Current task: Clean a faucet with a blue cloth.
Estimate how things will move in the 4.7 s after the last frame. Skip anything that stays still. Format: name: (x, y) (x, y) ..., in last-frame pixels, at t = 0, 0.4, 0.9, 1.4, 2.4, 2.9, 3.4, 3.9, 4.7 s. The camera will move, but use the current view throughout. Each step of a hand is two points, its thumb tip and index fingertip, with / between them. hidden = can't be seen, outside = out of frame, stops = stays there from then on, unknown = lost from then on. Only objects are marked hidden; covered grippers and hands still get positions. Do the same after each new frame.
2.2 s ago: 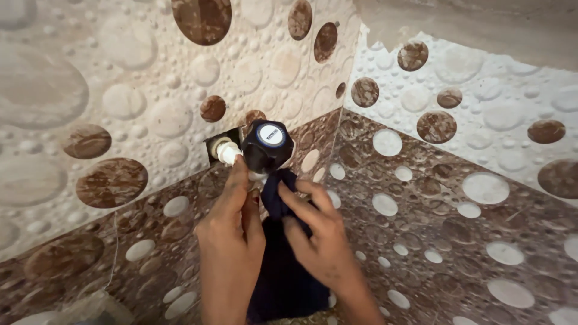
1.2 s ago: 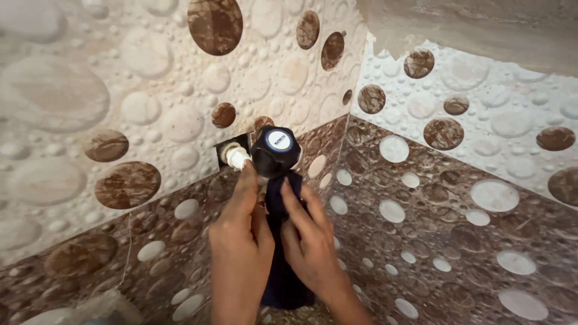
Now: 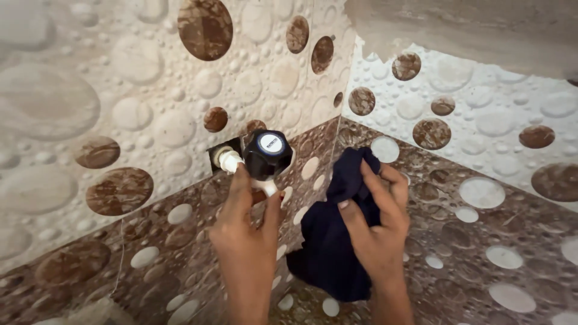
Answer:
dark blue cloth: (332, 230) (290, 211) (292, 214) (302, 220) (304, 196) (310, 248) (298, 230) (290, 236) (294, 261)
left hand: (274, 194)/(241, 165) (269, 199)/(237, 164) (273, 205)/(237, 164) (273, 205)/(240, 167) (271, 193)/(239, 159) (265, 189)/(239, 161) (263, 192)/(241, 158) (258, 194)/(236, 158) (265, 191)/(234, 158)
right hand: (342, 201)/(358, 165) (305, 167)/(280, 140) (272, 153)/(246, 139) (288, 153)/(256, 133) (285, 129)/(259, 125) (294, 201)/(282, 192) (298, 200)/(291, 189) (293, 209)/(288, 186) (284, 193)/(275, 181)

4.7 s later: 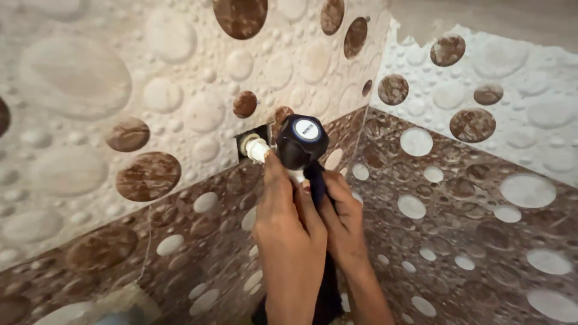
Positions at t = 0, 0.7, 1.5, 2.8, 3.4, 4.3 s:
dark blue cloth: (327, 262) (314, 260) (343, 227) (337, 229) (333, 227) (345, 236)
left hand: (302, 187)/(269, 153) (290, 182)/(279, 146) (289, 197)/(275, 154) (283, 192)/(264, 166) (287, 189)/(272, 160) (283, 196)/(270, 162)
right hand: (316, 190)/(307, 177) (320, 207)/(324, 181) (306, 121)/(302, 110) (271, 161)/(273, 144) (313, 126)/(307, 125) (275, 139)/(286, 118)

